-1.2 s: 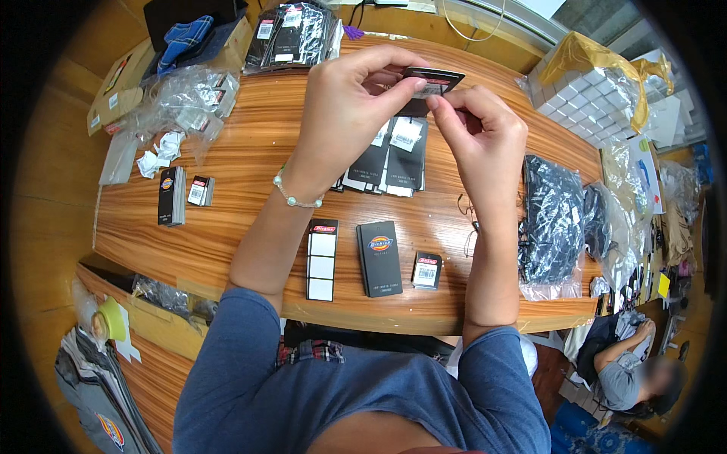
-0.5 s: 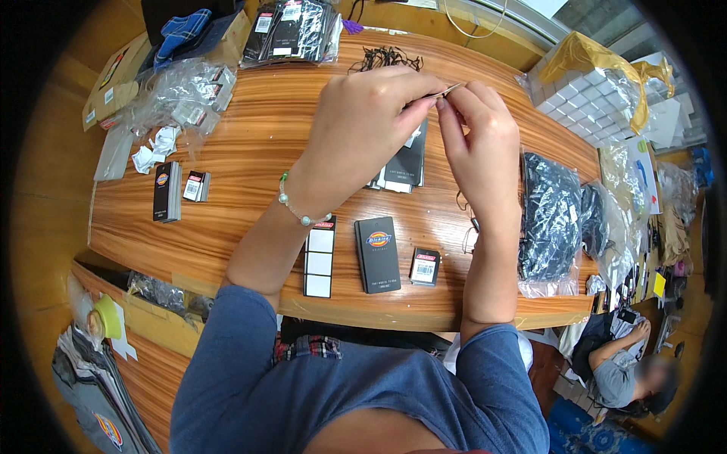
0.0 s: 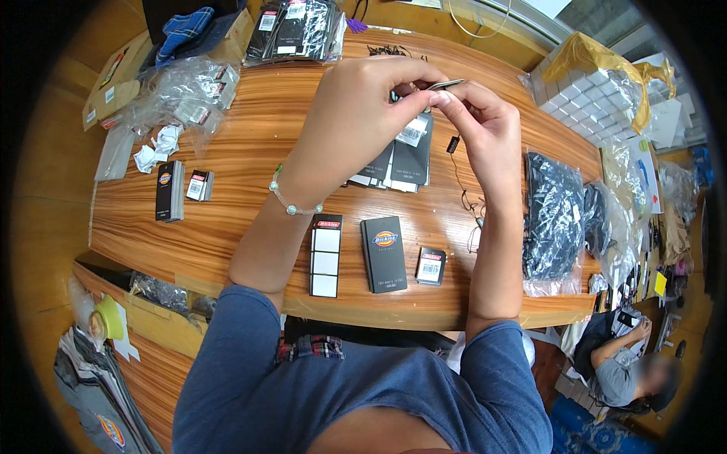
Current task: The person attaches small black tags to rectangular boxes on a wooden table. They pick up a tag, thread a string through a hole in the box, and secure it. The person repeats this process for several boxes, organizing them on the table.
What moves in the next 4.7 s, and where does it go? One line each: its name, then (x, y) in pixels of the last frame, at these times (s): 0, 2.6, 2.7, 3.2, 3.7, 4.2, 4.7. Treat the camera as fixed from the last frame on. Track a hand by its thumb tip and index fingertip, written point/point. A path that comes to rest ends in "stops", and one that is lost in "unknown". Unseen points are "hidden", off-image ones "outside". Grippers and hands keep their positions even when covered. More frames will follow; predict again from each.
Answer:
right hand: (439, 100)/(437, 104) (528, 24)/(512, 22) (521, 38)/(505, 29) (493, 39)/(473, 33) (519, 64)/(514, 51) (469, 107)/(451, 96) (503, 126)/(500, 103)

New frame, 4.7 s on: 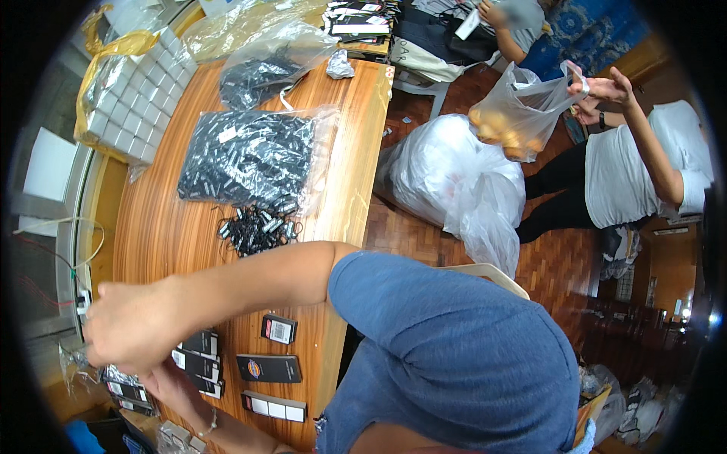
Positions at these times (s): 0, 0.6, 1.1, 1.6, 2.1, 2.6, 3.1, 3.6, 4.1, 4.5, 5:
left hand: (141, 348)/(140, 330) (277, 339)/(274, 332) (304, 402)/(295, 382) (289, 424)/(274, 406) (300, 437)/(280, 415) unknown
right hand: (128, 366)/(118, 358) (311, 363)/(303, 354) (414, 409)/(415, 396) (400, 394)/(370, 381) (453, 49)/(443, 41) (388, 292)/(362, 278) (247, 303)/(233, 292) (204, 306)/(197, 292) (202, 319)/(193, 295) (195, 319)/(190, 306) (192, 414)/(176, 412)

